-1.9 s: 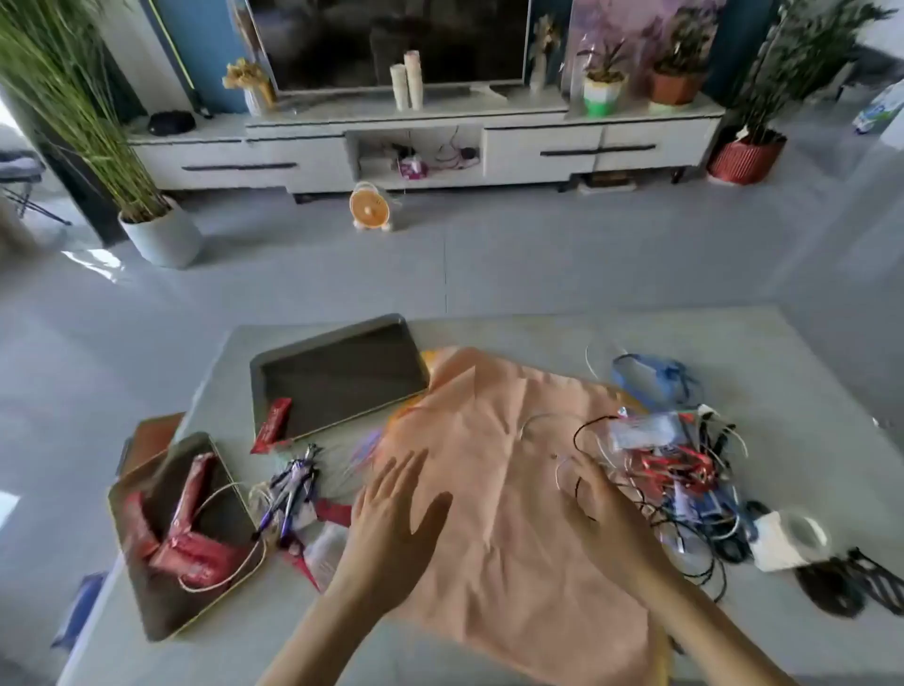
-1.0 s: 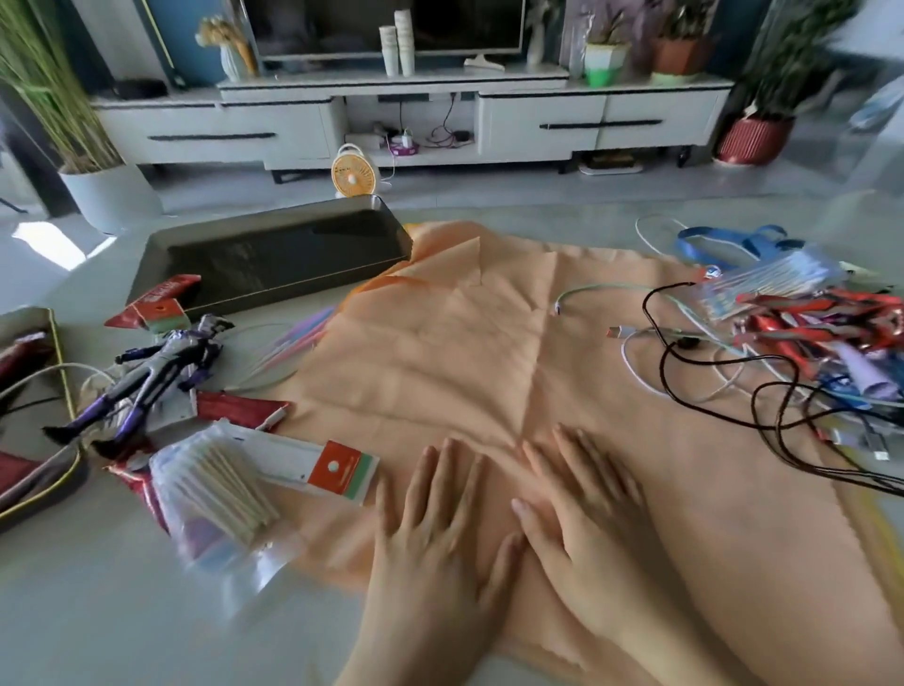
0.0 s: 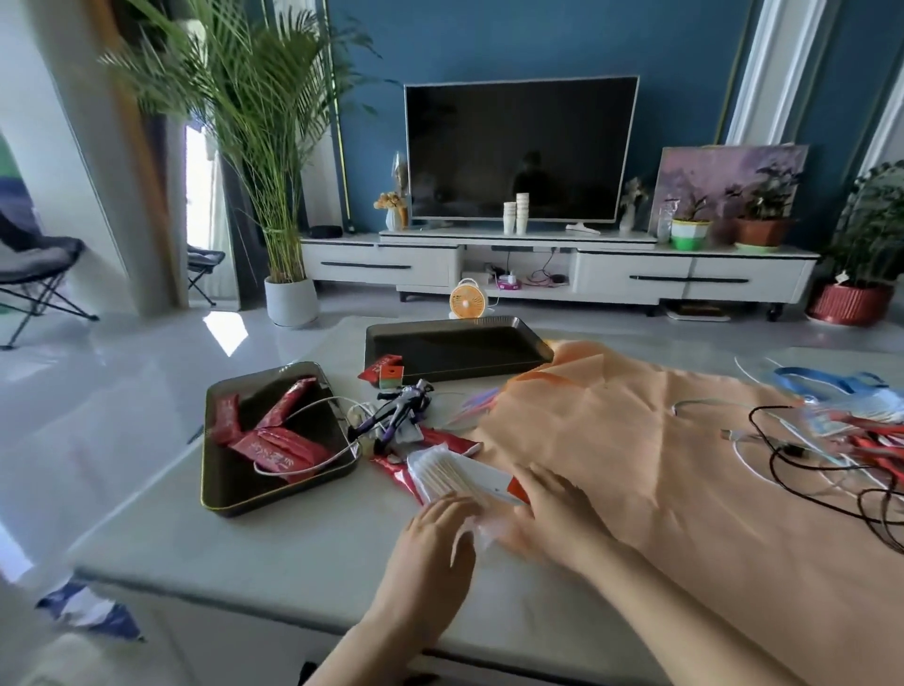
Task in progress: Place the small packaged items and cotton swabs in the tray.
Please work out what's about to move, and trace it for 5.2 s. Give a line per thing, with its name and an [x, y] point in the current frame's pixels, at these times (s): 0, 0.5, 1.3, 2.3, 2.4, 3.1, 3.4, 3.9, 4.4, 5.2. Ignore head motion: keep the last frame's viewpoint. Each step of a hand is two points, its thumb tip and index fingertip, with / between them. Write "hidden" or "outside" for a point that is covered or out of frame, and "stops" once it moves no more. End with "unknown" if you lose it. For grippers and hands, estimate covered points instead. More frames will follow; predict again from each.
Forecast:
packaged clear ruler with orange label: [487, 478] [531, 433] [494, 336] stops
dark red sachet: [448, 441] [448, 441] [448, 441] [447, 437] [448, 439] [506, 361] [487, 340] [477, 347] [495, 348] [495, 348]
short red sachet with white lettering: [379, 368] [379, 368] [379, 368] [379, 368] [379, 368] [379, 368] [379, 368] [379, 368] [379, 368] [476, 342]
left hand: [470, 525]/[493, 496] [466, 445]/[478, 418] [448, 405]/[464, 392] [424, 424]/[435, 404] [424, 432]/[439, 416] [443, 410]/[454, 387] [423, 392]/[442, 378] [406, 390]/[421, 373] [387, 382]/[401, 366] [399, 378]/[416, 376]
right hand: [512, 493]/[508, 449] [572, 426]/[559, 411] [517, 335]/[539, 323] [451, 441]/[452, 436] [450, 450]/[451, 442] [519, 364]/[512, 352] [495, 343]/[495, 333] [489, 355]/[496, 362] [395, 342]/[400, 331] [470, 351]/[480, 336]

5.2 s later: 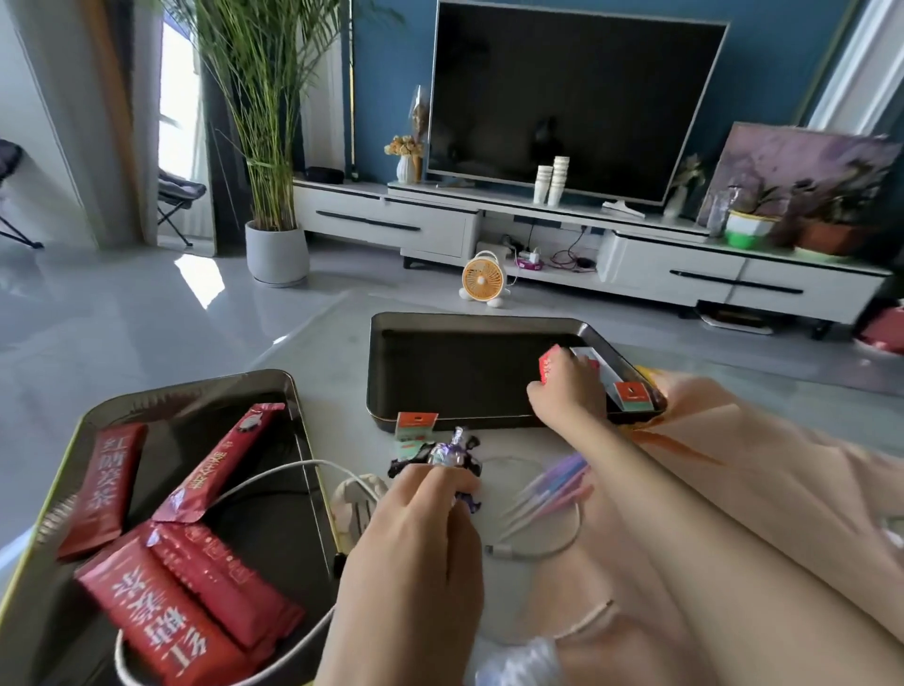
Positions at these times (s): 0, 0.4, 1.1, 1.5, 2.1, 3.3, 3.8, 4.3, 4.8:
short red sachet with white lettering: [548, 364] [569, 367] [538, 383] [538, 383] [538, 383] [538, 383] [538, 383] [538, 383] hidden
long red sachet with portrait: [219, 461] [219, 461] [224, 443] [214, 427] [407, 367] [565, 378] [578, 385] stops
clear bag of cotton swabs: [518, 665] [518, 665] [518, 665] [518, 665] [518, 665] [518, 665] outside [601, 418] [542, 377]
left hand: [463, 488]/[495, 475] [465, 514]/[494, 483] [48, 598]/[94, 538] [112, 579]/[155, 528] [332, 524]/[360, 491] [367, 468]/[396, 440] [399, 546]/[427, 521] [417, 487]/[449, 465] [366, 465]/[396, 449]
right hand: [541, 380]/[556, 355] [556, 381]/[562, 367] [147, 510]/[162, 464] [197, 487]/[226, 422] [419, 387]/[407, 367] [539, 388]/[537, 373] outside/[560, 680] [627, 409]/[608, 399] [570, 384]/[577, 364]

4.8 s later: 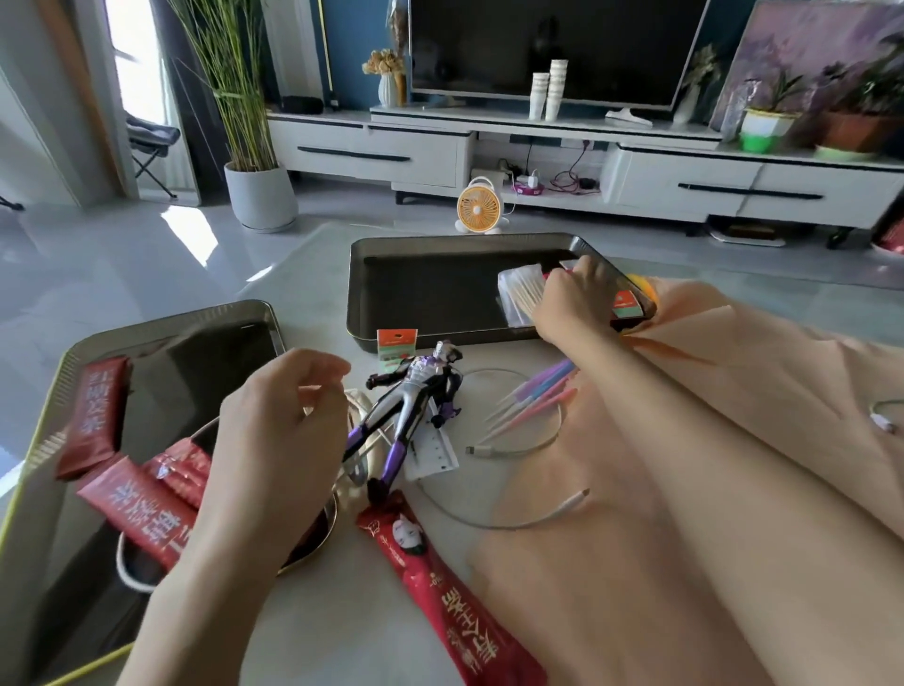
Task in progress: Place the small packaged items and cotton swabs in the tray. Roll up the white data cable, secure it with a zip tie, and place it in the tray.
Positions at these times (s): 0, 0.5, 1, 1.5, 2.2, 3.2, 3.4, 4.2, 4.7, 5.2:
purple and silver action figure: [417, 393] [404, 415] [440, 431] [479, 280] [381, 303] [397, 295] [397, 295] [397, 295] [397, 295] [379, 291]
packaged clear ruler with orange label: [420, 417] [420, 417] [420, 417] [420, 417] [420, 417] [564, 343] [502, 423] [592, 257] [577, 253] [608, 276]
left hand: [329, 377]/[357, 359] [334, 372]/[365, 358] [311, 373]/[341, 355] [301, 372]/[332, 349] [260, 363]/[287, 339] [421, 354]/[394, 366] [423, 396]/[422, 396] [451, 383]/[463, 371] [395, 361]/[416, 347] [318, 371]/[338, 353]
right hand: [551, 297]/[560, 278] [434, 396]/[369, 360] [459, 434]/[435, 391] [465, 273]/[494, 284] [369, 268]/[387, 266] [488, 367]/[461, 364] [454, 417]/[422, 367] [608, 275]/[619, 274] [559, 273]/[577, 261] [402, 303]/[396, 294]

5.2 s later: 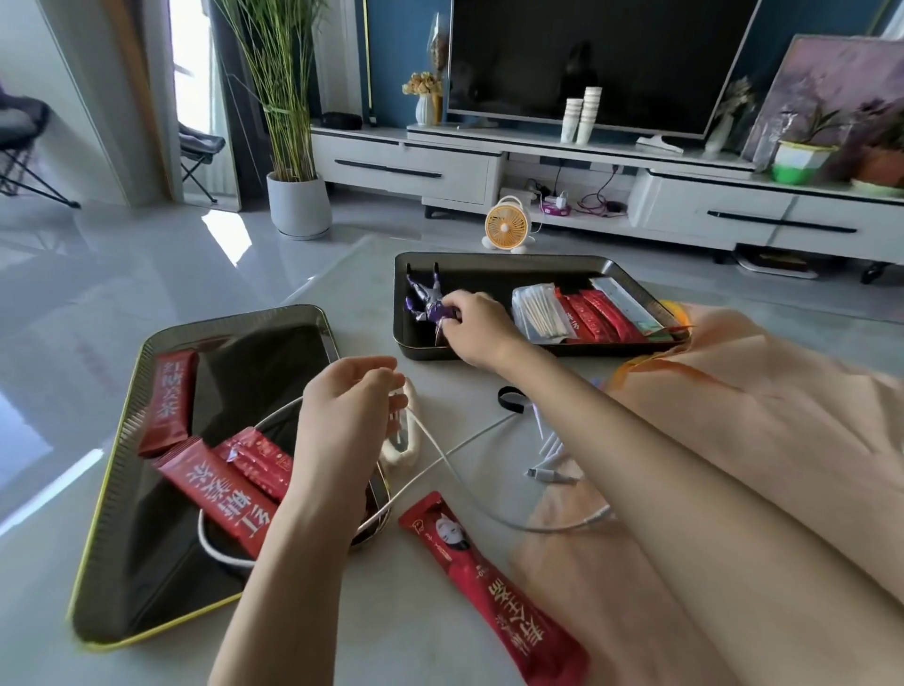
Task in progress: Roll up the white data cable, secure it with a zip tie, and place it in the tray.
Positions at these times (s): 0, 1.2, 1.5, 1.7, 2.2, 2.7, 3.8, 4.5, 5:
long red sachet with portrait: [494, 591] [531, 450] [613, 329] [606, 292] [594, 302] [609, 314] stops
white data cable: [219, 556] [219, 556] [219, 556] [219, 556] [219, 556] [223, 552] [244, 552] [319, 507] [317, 311]
left hand: [381, 373]/[402, 358] [513, 388]/[529, 405] [497, 372]/[523, 394] [474, 384]/[489, 380] [461, 382]/[478, 372] [430, 374]/[449, 364] [150, 480]/[181, 478] [136, 491]/[149, 492] [201, 410]/[239, 415]
right hand: [449, 316]/[442, 307] [554, 474]/[546, 460] [632, 340]/[620, 322] [629, 296]/[624, 284] [604, 318]/[601, 289] [557, 472]/[542, 465] [471, 428]/[472, 442] [536, 386]/[547, 385] [627, 383]/[663, 371]

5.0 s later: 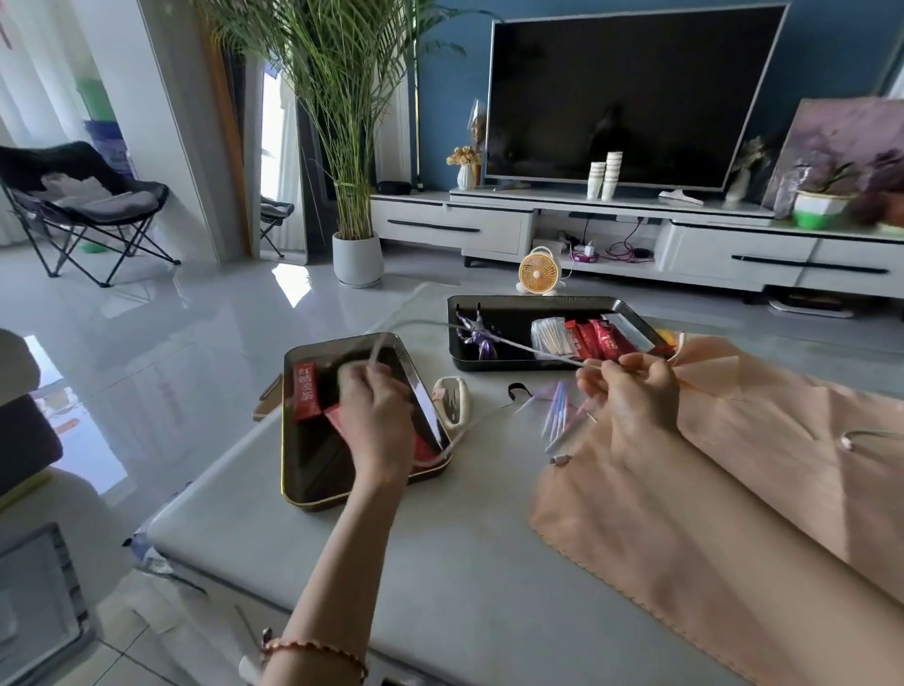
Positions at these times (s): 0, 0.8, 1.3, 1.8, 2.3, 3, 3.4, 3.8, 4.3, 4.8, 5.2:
white data cable: [424, 324] outside [739, 586] [759, 675] [675, 586] [723, 673] [717, 662] [639, 589] [585, 548] [546, 505] [516, 473]
left hand: [370, 371]/[389, 374] [751, 491]/[799, 518] [634, 441]/[635, 422] [755, 599]/[828, 660] [659, 500]/[713, 540] [847, 628]/[885, 662] [722, 599]/[788, 630] [641, 542]/[691, 569] [581, 475]/[589, 497] [550, 432]/[566, 457] [555, 419]/[528, 441]
right hand: [606, 369]/[623, 358] [734, 561]/[709, 579] outside [821, 571]/[845, 619] outside/[728, 619] [747, 607]/[789, 640] [769, 601]/[764, 624] [739, 675]/[698, 608] [734, 601]/[718, 611] [745, 590]/[732, 597] [762, 571]/[744, 574]

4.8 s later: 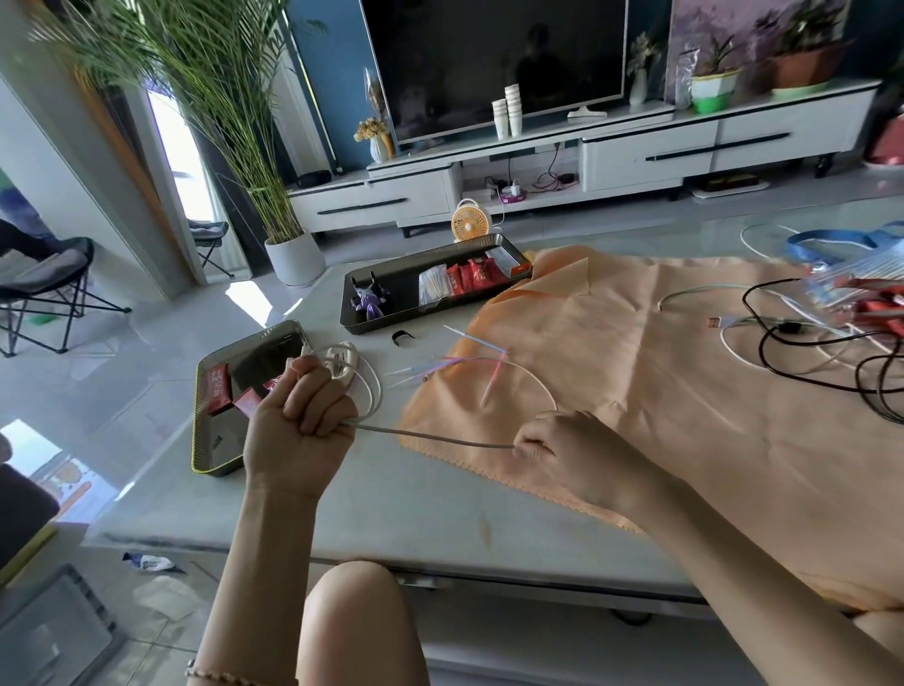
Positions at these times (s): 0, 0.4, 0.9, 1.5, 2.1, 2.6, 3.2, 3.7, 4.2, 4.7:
white data cable: [370, 417] [338, 399] [473, 428] [503, 468] [423, 426] [343, 403] [490, 466] [428, 417] [487, 441] [492, 464]
left hand: [311, 359]/[302, 372] [292, 348]/[258, 367] [424, 378]/[400, 402] [471, 413]/[470, 430] [369, 370]/[368, 388] [313, 358]/[309, 364] [473, 403]/[509, 417] [384, 375]/[374, 392] [445, 378]/[449, 400] [485, 402]/[527, 428]
right hand: [513, 434]/[517, 443] [539, 419]/[537, 426] [488, 410]/[471, 384] [496, 415]/[480, 407] [476, 494]/[475, 509] [555, 435]/[559, 451] [502, 426]/[497, 430] [476, 467]/[461, 460] [539, 419]/[583, 430] [503, 454]/[480, 403]

